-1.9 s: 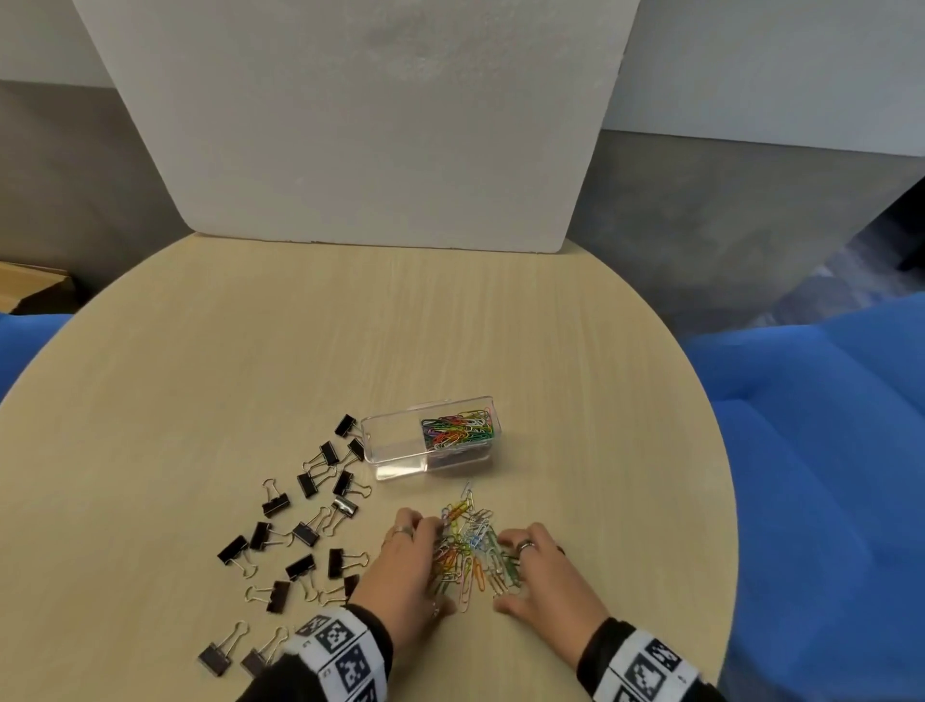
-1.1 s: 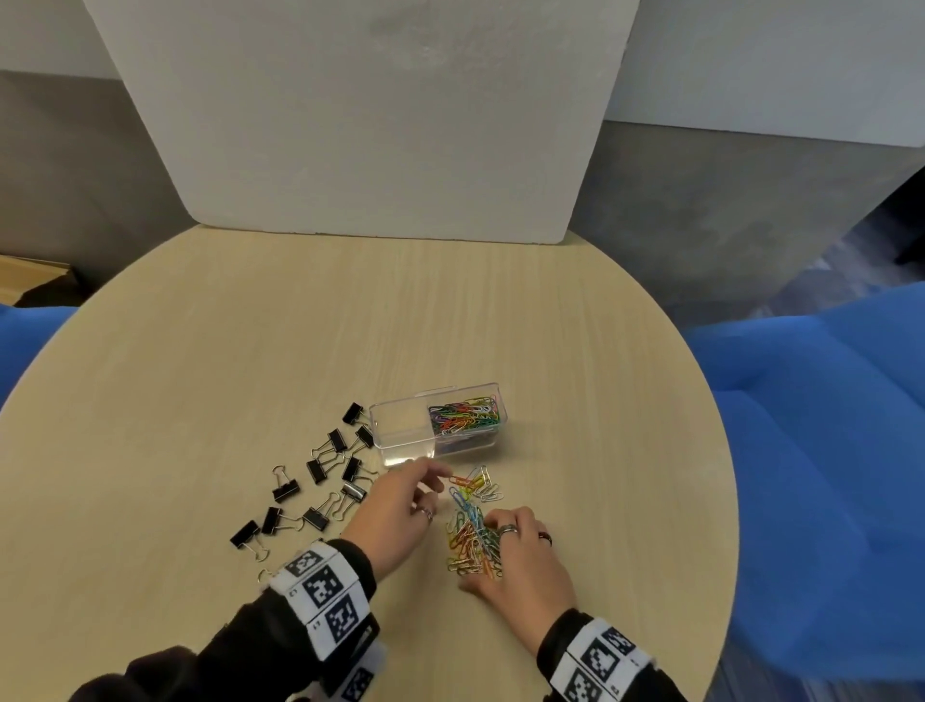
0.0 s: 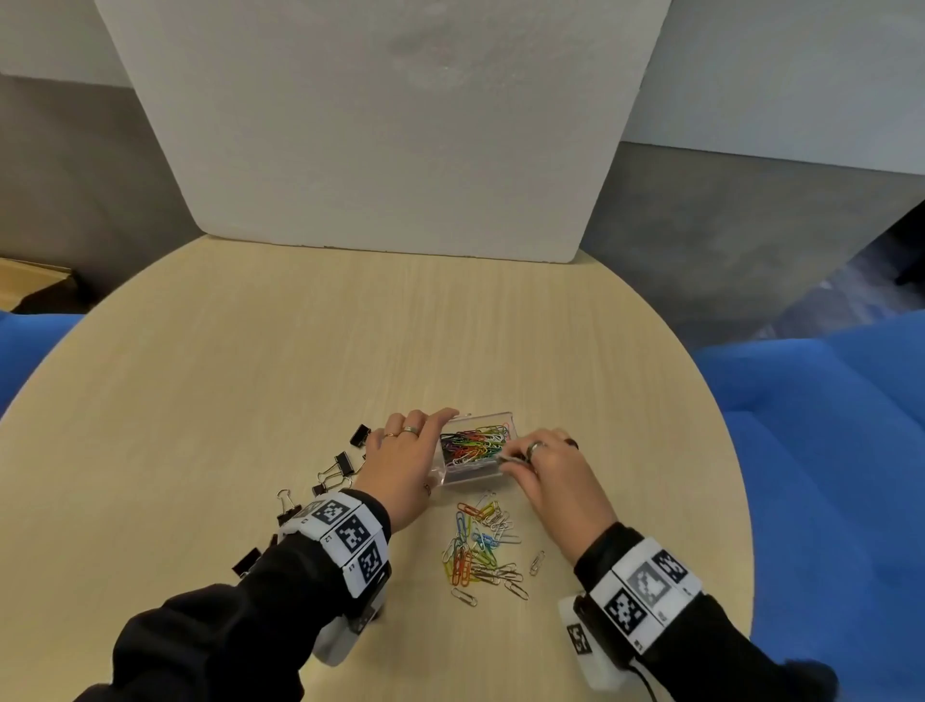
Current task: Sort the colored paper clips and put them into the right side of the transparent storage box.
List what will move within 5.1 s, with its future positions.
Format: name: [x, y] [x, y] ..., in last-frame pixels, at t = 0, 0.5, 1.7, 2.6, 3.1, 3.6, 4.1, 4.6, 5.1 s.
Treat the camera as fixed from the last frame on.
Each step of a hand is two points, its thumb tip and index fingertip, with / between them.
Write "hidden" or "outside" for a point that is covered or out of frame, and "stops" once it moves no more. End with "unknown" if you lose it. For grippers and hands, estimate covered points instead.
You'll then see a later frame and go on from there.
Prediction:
right hand: [499, 459]/[496, 445] [484, 464]/[489, 458] [505, 520]/[509, 478] [497, 552]/[490, 535] [498, 523]/[494, 512] [480, 431]/[476, 413] [479, 464]/[469, 425] [494, 458]/[484, 439] [520, 485]/[508, 478]

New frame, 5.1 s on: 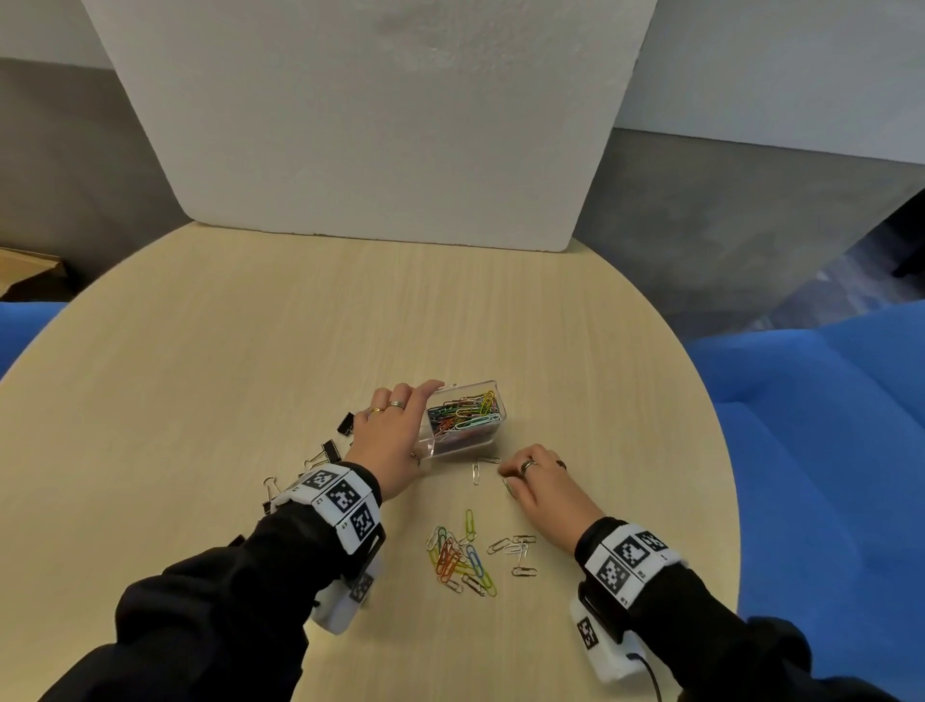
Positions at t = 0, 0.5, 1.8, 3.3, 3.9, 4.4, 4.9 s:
bunch of colored paper clips: [460, 560] [460, 560] [460, 560] [460, 560] [457, 575] [468, 579] [458, 559]
right hand: [508, 473]/[496, 467] [506, 516]/[489, 525] [500, 539]/[497, 530] [459, 433]/[449, 419] [454, 568]/[437, 541] [460, 614]/[441, 547] [460, 549]/[456, 540]

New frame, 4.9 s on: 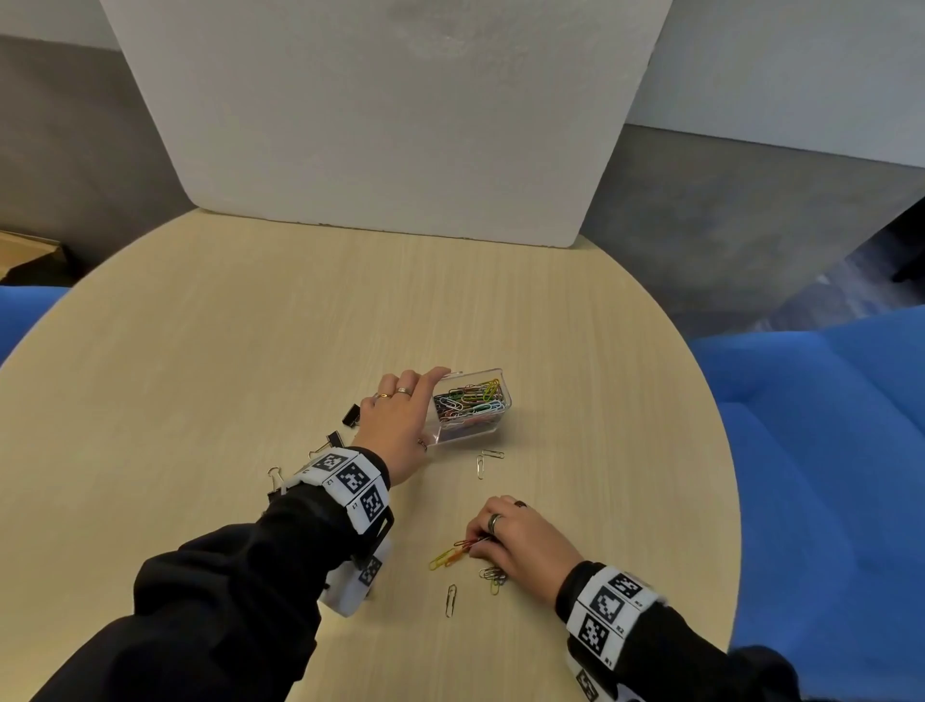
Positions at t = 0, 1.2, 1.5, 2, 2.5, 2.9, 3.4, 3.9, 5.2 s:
bunch of colored paper clips: [462, 551] [495, 559] [495, 559] [494, 563] [499, 568] [498, 567] [497, 547] [481, 547] [463, 408]
left hand: [423, 432]/[444, 361] [441, 429]/[446, 346] [416, 493]/[437, 460] [473, 605]/[465, 525] [485, 620]/[473, 550] [490, 598]/[485, 536] [500, 562]/[483, 524] [443, 451]/[459, 436] [439, 431]/[454, 368]
right hand: [464, 541]/[460, 532] [510, 394]/[508, 396] [495, 465]/[487, 435] [503, 546]/[481, 515] [500, 590]/[498, 529] [502, 577]/[498, 509] [491, 565]/[482, 503] [480, 547]/[476, 526] [473, 420]/[473, 414]

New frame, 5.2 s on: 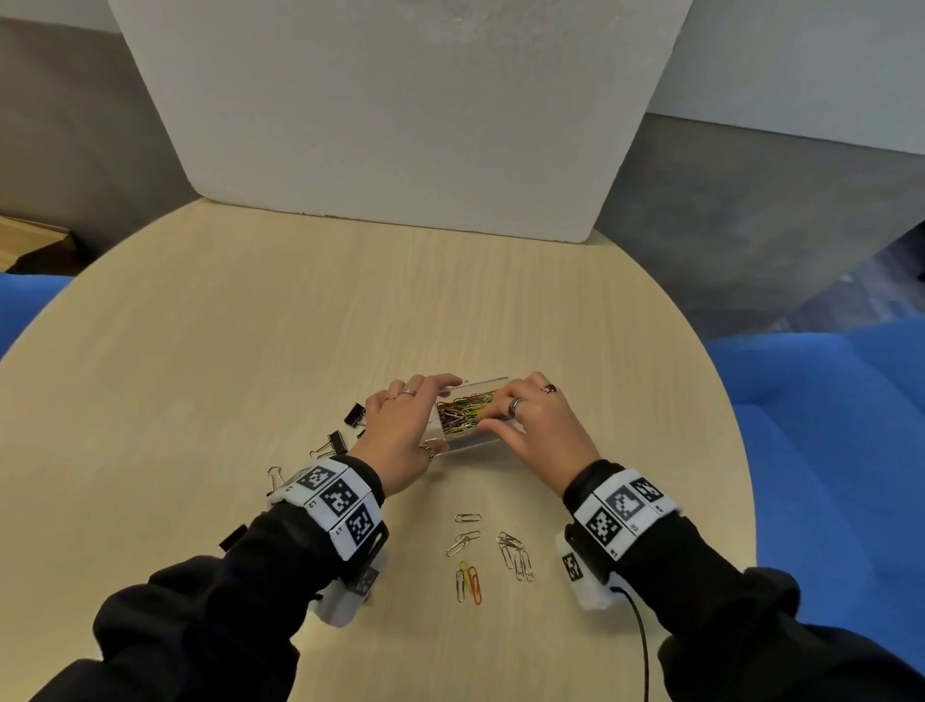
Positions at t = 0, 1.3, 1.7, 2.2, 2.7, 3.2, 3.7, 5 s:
left hand: [443, 435]/[460, 369] [468, 523]/[478, 505] [474, 493]/[477, 488] [446, 412]/[457, 411] [465, 509]/[488, 486] [477, 574]/[503, 555] [471, 563]/[479, 546] [469, 446]/[473, 442]
right hand: [479, 424]/[479, 417] [499, 540]/[499, 528] [509, 610]/[515, 584] [511, 461]/[511, 452] [499, 438]/[502, 435] [504, 573]/[508, 544] [518, 550]/[509, 542] [527, 545]/[516, 536]

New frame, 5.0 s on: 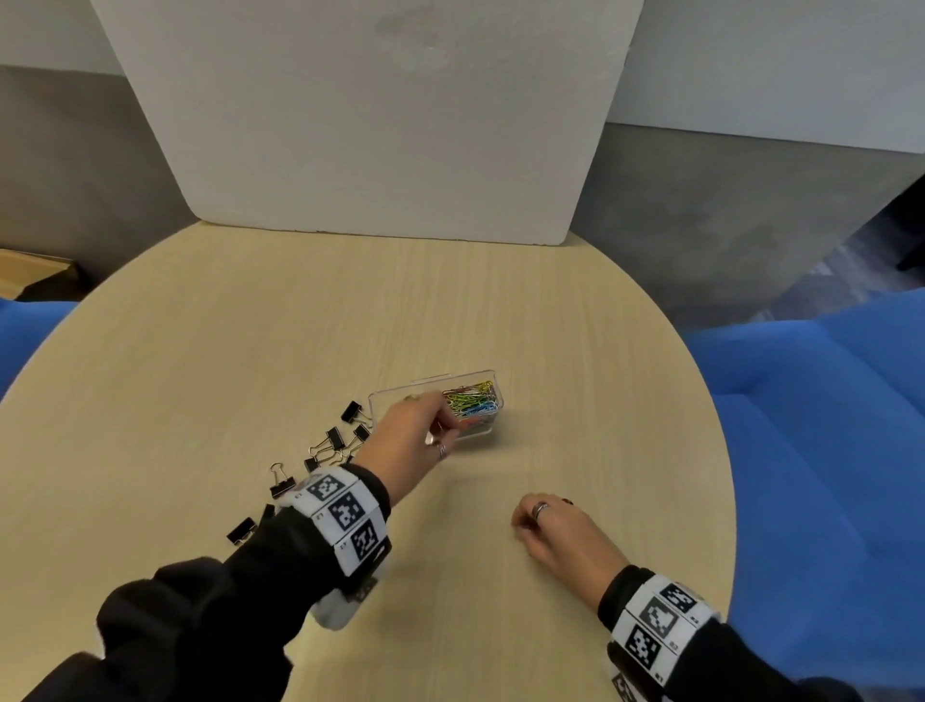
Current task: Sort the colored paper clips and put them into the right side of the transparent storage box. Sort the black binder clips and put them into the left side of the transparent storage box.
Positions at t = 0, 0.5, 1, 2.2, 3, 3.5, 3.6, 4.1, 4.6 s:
transparent storage box: [438, 405] [437, 408] [430, 410] [438, 403] [462, 380] stops
bunch of colored paper clips: [471, 400] [459, 401] [455, 402] [459, 395] [479, 377] stops
black binder clip: [282, 488] [282, 488] [282, 488] [282, 488] [282, 488] [279, 480] [265, 470] [275, 468] [286, 465]
black binder clip: [349, 467] [349, 467] [349, 467] [349, 467] [349, 467] [359, 471] [360, 472] [369, 476] [284, 460]
left hand: [456, 429]/[459, 425] [444, 408]/[447, 379] [417, 427]/[415, 367] [408, 416]/[407, 356] [277, 491]/[303, 449] [275, 478]/[303, 450] [269, 469]/[293, 441] [270, 444]/[281, 428] [285, 421]/[315, 440]
right hand: [517, 522]/[506, 516] [494, 398]/[480, 392] [469, 384]/[465, 378] [464, 413]/[461, 355] [358, 461]/[361, 433] [347, 496]/[330, 470] [343, 496]/[327, 473] [350, 489]/[354, 475] [268, 468]/[281, 437]

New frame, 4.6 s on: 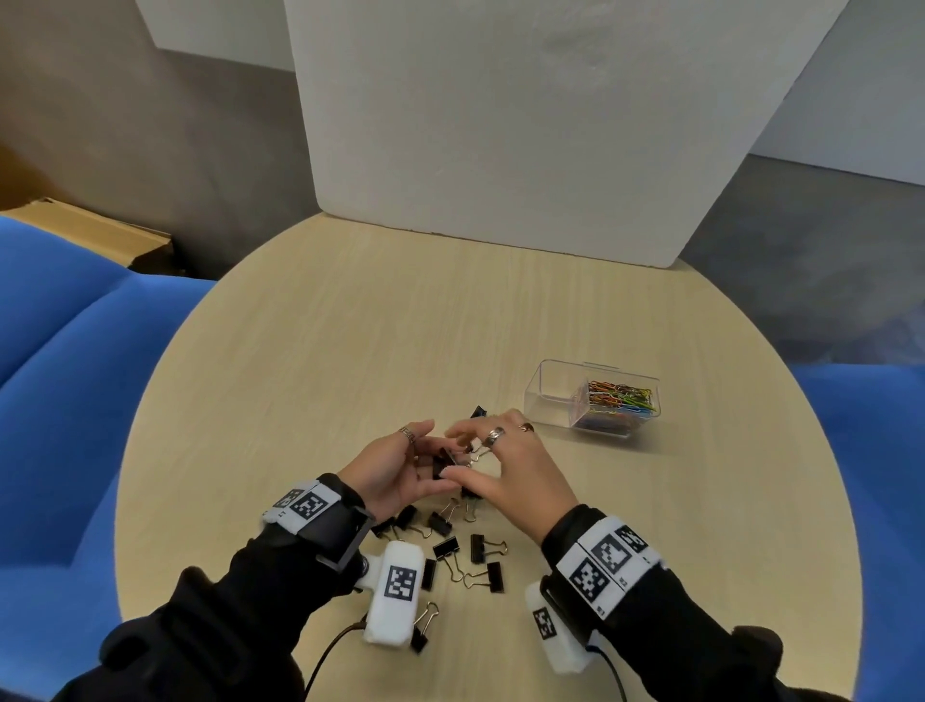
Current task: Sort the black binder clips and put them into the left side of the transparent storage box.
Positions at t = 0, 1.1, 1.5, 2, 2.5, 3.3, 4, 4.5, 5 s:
bunch of colored paper clips: [620, 397] [620, 397] [620, 397] [620, 397] [620, 397] [602, 395] stops
black binder clip: [438, 465] [397, 474] [401, 478] [406, 474] [485, 444] [562, 384] hidden hidden hidden
black binder clip: [449, 462] [406, 472] [410, 477] [415, 472] [492, 446] [568, 386] hidden hidden hidden
black binder clip: hidden [484, 497] [494, 490] [509, 490] [497, 434] [573, 387] hidden hidden hidden
black binder clip: hidden [475, 481] [493, 481] [508, 478] [496, 424] [562, 381] hidden hidden hidden
left hand: [437, 422]/[463, 443] [416, 450]/[437, 454] [422, 452]/[441, 459] [417, 433]/[444, 450] [488, 418]/[518, 425] [554, 374]/[568, 371] [437, 392]/[445, 387] [398, 530]/[421, 488] [383, 506]/[411, 488]
right hand: [443, 469]/[446, 438] [469, 513]/[469, 461] [478, 504]/[473, 479] [496, 497]/[481, 479] [516, 430]/[515, 393] [592, 410]/[597, 351] [608, 403]/[608, 342] [523, 493]/[520, 456] [469, 563]/[468, 529]

